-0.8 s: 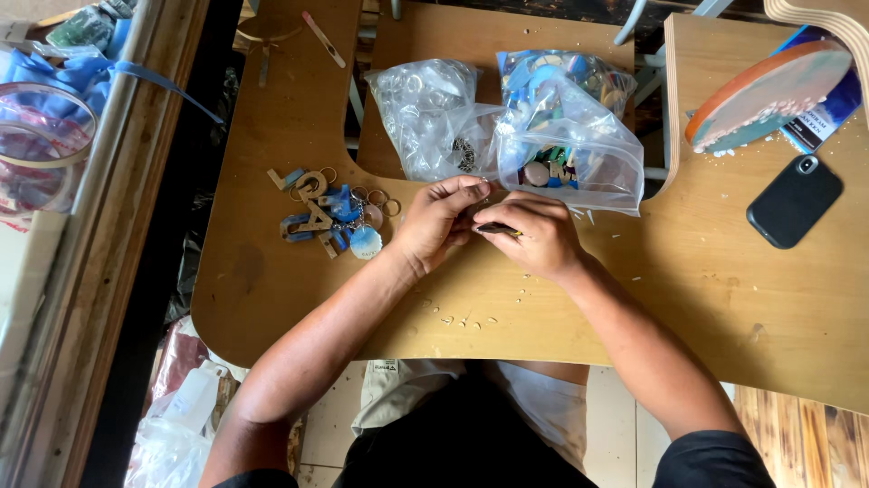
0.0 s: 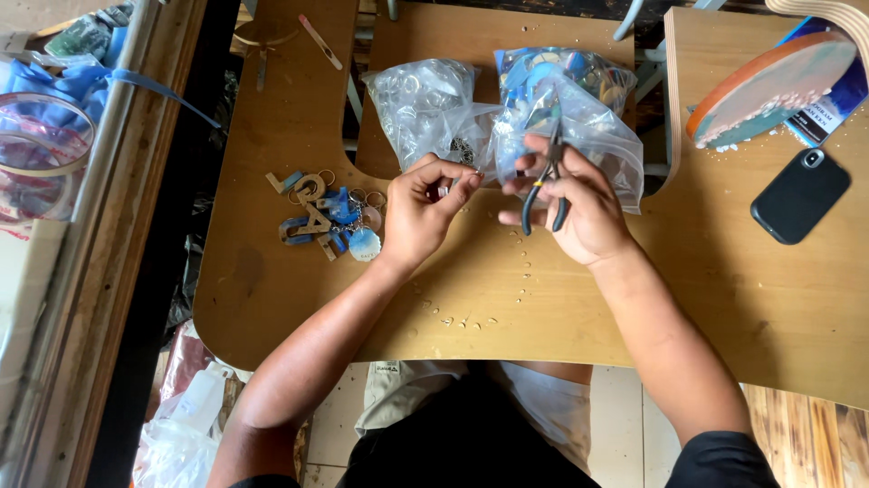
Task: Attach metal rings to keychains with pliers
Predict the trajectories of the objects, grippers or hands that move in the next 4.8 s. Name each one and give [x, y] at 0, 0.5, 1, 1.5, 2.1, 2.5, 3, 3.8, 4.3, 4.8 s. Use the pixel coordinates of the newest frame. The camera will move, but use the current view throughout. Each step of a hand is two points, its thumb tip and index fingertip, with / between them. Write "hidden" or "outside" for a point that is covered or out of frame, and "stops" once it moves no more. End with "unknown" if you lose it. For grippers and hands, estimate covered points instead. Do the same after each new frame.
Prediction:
black-handled needle-nose pliers: [549, 174] [507, 203] [496, 204] [502, 209] [504, 220] [502, 219] [503, 220] [505, 230] [512, 225] [504, 228]
red keychain charm: hidden hidden hidden hidden hidden hidden hidden hidden [431, 194] [462, 174]
short metal chain with jump ring: hidden hidden hidden hidden hidden hidden [438, 201] [449, 213] [476, 211] [470, 213]
left hand: [476, 180]/[475, 174] [467, 171]/[465, 166] [468, 176]/[469, 169] [469, 177]/[474, 177] [478, 192]/[487, 190] [477, 193]/[483, 188] [476, 194]/[483, 194] [477, 210]/[470, 217] [426, 188]/[457, 172] [455, 172]/[466, 159]
right hand: [543, 187]/[524, 146] [514, 208]/[494, 210] [504, 214]/[484, 220] [503, 215]/[491, 229] [507, 211]/[505, 253] [505, 215]/[502, 255] [506, 220]/[508, 260] [506, 235]/[518, 266] [509, 225]/[519, 263] [501, 226]/[512, 266]

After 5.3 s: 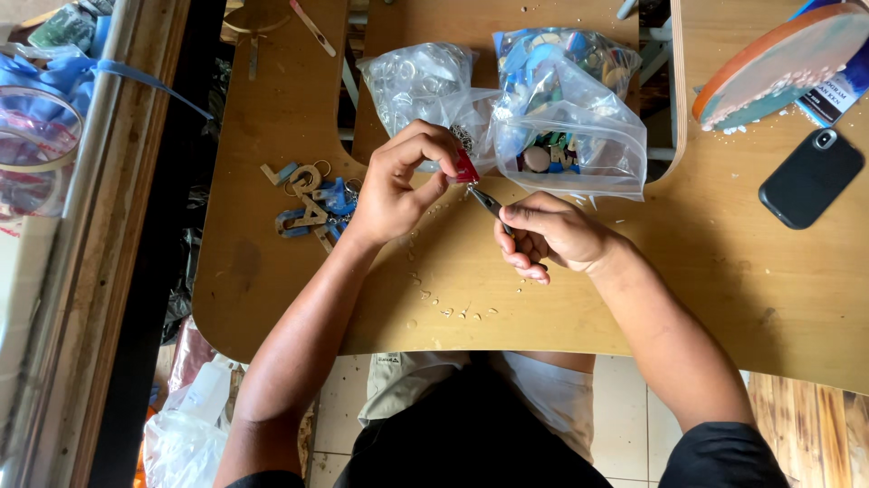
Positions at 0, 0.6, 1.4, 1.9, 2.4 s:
left hand: [457, 169]/[456, 172] [457, 164]/[451, 177] [449, 162]/[454, 173] [474, 183]/[474, 174] [474, 191]/[472, 189]

